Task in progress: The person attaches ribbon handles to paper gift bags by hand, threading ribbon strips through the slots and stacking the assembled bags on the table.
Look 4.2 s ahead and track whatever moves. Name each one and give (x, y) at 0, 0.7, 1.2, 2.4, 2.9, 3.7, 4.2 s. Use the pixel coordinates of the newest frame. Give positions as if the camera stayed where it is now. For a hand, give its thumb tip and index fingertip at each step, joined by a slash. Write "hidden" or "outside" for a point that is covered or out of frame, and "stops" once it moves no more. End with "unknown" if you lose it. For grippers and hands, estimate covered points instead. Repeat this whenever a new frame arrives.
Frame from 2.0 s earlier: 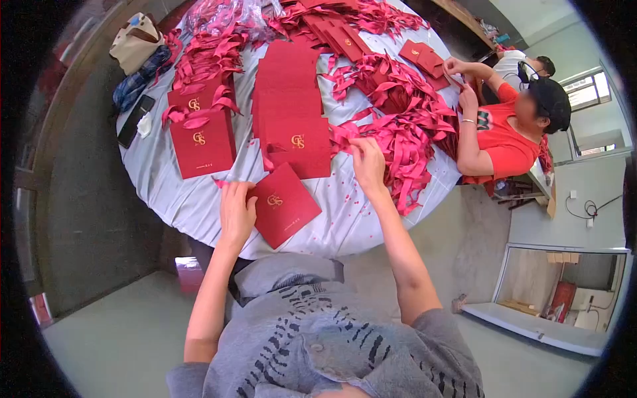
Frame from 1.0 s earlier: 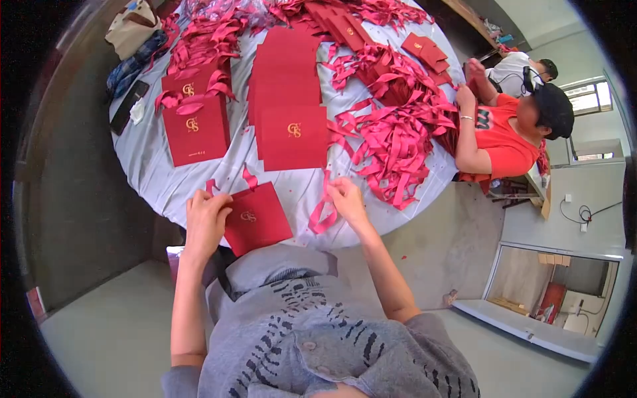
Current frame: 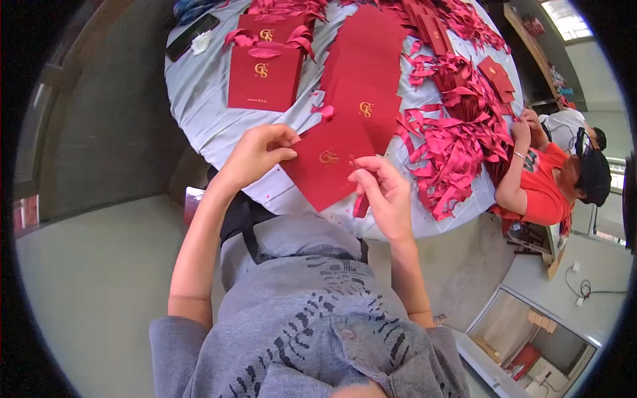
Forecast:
red paper gift bag with gold logo: (328, 162) (343, 183) (343, 181) (337, 148) (340, 147) (348, 170) (346, 170)
pink satin ribbon strip: (360, 199) (345, 188) (342, 186) (335, 186) (360, 192) (337, 187) (339, 190)
left hand: (291, 153)/(294, 142) (304, 169)/(315, 158) (307, 171)/(316, 159) (311, 177)/(322, 159) (310, 178)/(320, 161) (309, 179)/(315, 165) (312, 184)/(325, 171)
right hand: (361, 171)/(358, 161) (327, 183)/(334, 182) (324, 179)/(332, 180) (318, 173)/(321, 177) (312, 172)/(318, 175) (324, 182)/(331, 183) (326, 187)/(330, 186)

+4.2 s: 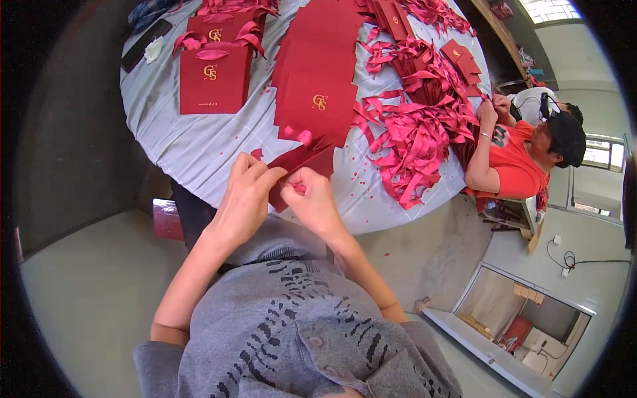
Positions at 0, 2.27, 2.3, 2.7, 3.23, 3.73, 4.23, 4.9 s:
red paper gift bag with gold logo: (302, 167) (302, 184) (302, 183) (298, 181) (277, 173) (281, 177) (292, 177) (310, 180)
pink satin ribbon strip: (298, 188) (267, 160) (267, 159) (268, 171) (267, 173) (305, 174) (313, 167) (301, 186)
left hand: (268, 186)/(280, 171) (277, 192)/(275, 183) (277, 192)/(275, 183) (273, 185)/(269, 177) (251, 163)/(245, 152) (276, 144)/(275, 136) (286, 151)/(288, 144) (309, 156)/(316, 150)
right hand: (284, 186)/(288, 185) (257, 110)/(262, 113) (256, 108)/(260, 111) (266, 103)/(271, 92) (277, 185)/(285, 180) (327, 185)/(331, 178) (352, 176)/(355, 167) (336, 176)/(328, 176)

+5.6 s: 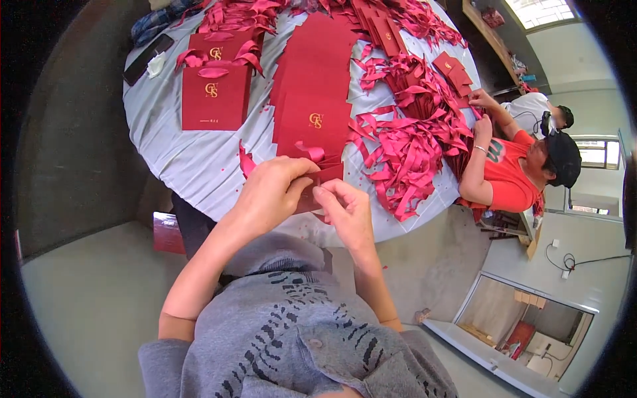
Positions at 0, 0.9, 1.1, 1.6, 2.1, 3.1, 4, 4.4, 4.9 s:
red paper gift bag with gold logo: (311, 186) (298, 197) (298, 199) (298, 203) (293, 189) (289, 197) (286, 198) (289, 197) (293, 198)
pink satin ribbon strip: (317, 185) hidden hidden hidden (299, 218) (334, 168) (316, 175) (329, 153) (327, 166)
left hand: (305, 180)/(310, 169) (290, 193)/(295, 185) (292, 195)/(296, 189) (294, 196)/(296, 191) (296, 196)/(301, 185) (316, 202)/(317, 192) (306, 202)/(309, 194) (302, 206)/(308, 198) (313, 209)/(310, 204)
right hand: (318, 190)/(316, 199) (301, 192)/(301, 191) (299, 194)/(297, 194) (297, 192)/(294, 194) (312, 187)/(316, 181) (340, 153)/(340, 155) (318, 184)/(311, 183) (321, 162)/(315, 158) (331, 150)/(332, 148)

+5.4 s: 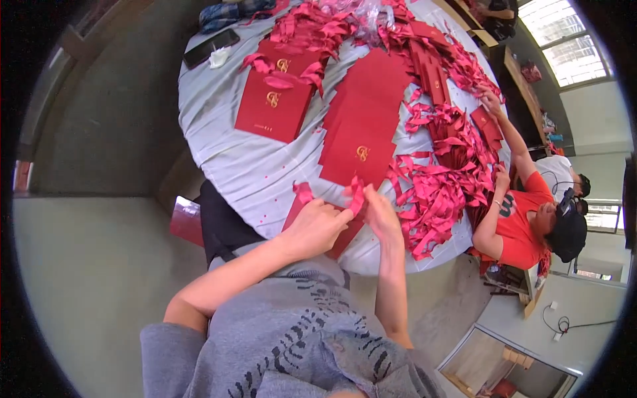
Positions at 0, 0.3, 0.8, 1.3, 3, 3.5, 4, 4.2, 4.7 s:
red paper gift bag with gold logo: (326, 227) (322, 227) (323, 222) (316, 223) (315, 214) (320, 217) (261, 107) stops
pink satin ribbon strip: (355, 197) (355, 190) (356, 191) (328, 212) (327, 192) (333, 197) (263, 81) stops
left hand: (345, 229)/(343, 222) (344, 227)/(343, 221) (342, 219)/(341, 211) (311, 180)/(306, 195) (291, 177)/(288, 170) (311, 186)/(310, 179) (236, 93)/(223, 76) (223, 135)/(213, 122) (229, 140)/(223, 132)
right hand: (368, 186)/(352, 187) (354, 193)/(348, 198) (361, 187)/(351, 188) (363, 191)/(355, 193) unknown

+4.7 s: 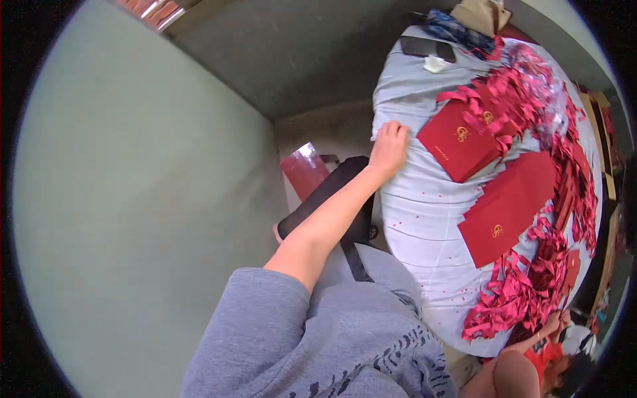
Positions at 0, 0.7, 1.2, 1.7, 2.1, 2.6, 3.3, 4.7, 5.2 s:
red paper gift bag with gold logo: (458, 140) (458, 140) (458, 140) (458, 140) (461, 141) (468, 132) (459, 140) (494, 113) (487, 114)
pink satin ribbon strip: (476, 123) (476, 123) (476, 123) (476, 123) (478, 128) (485, 122) (474, 132) (510, 101) (505, 104)
stack of red gift bags with ribbon handles: (463, 143) (463, 143) (463, 143) (463, 143) (463, 143) (469, 133) (464, 136) (496, 112) (491, 115)
left hand: (405, 139)/(406, 129) (400, 143)/(403, 130) (398, 145)/(401, 131) (393, 139)/(396, 127) (426, 128)/(419, 111) (459, 118)/(454, 100) (438, 143)/(442, 116) (479, 111)/(478, 90) (467, 98)/(465, 87)
right hand: (537, 355)/(553, 328) (528, 219)/(503, 183) (499, 169)/(484, 152) (407, 290)/(437, 243) (464, 169)/(486, 172) (473, 150)/(490, 155) (457, 156)/(484, 166) (488, 122)/(508, 137) (498, 162)/(511, 164)

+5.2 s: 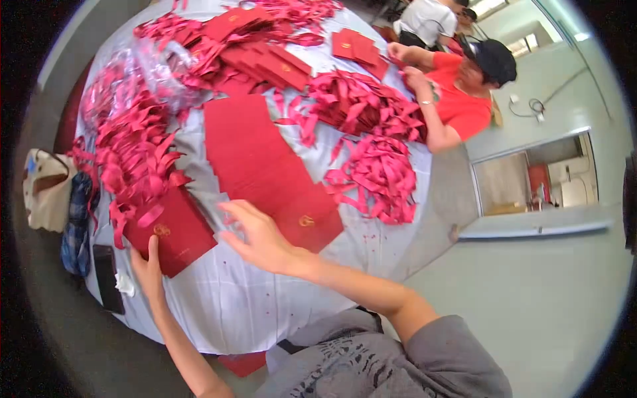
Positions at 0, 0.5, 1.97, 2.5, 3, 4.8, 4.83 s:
red paper gift bag with gold logo: (167, 235) (186, 249) stops
pink satin ribbon strip: (149, 216) (170, 234) stops
stack of red gift bags with ribbon handles: (167, 231) (186, 247) stops
pink satin ribbon strip: hidden (354, 209) (372, 286) (413, 279) (406, 278) (370, 291) (370, 290)
red paper gift bag with gold logo: (310, 222) (310, 222) (310, 222) (298, 225) (343, 272) (378, 275) (378, 275)
left hand: (151, 236)/(137, 227) (166, 259)/(145, 251) (324, 266)/(319, 249) (281, 222)/(278, 205) (338, 283)/(339, 271) (358, 298)/(357, 291) (360, 298)/(358, 290)
right hand: (226, 230)/(226, 203) (356, 220)/(358, 214) (399, 262)/(384, 263) (434, 254)/(423, 258) (365, 278)/(363, 272) (372, 293)/(372, 291) (371, 293)/(371, 291)

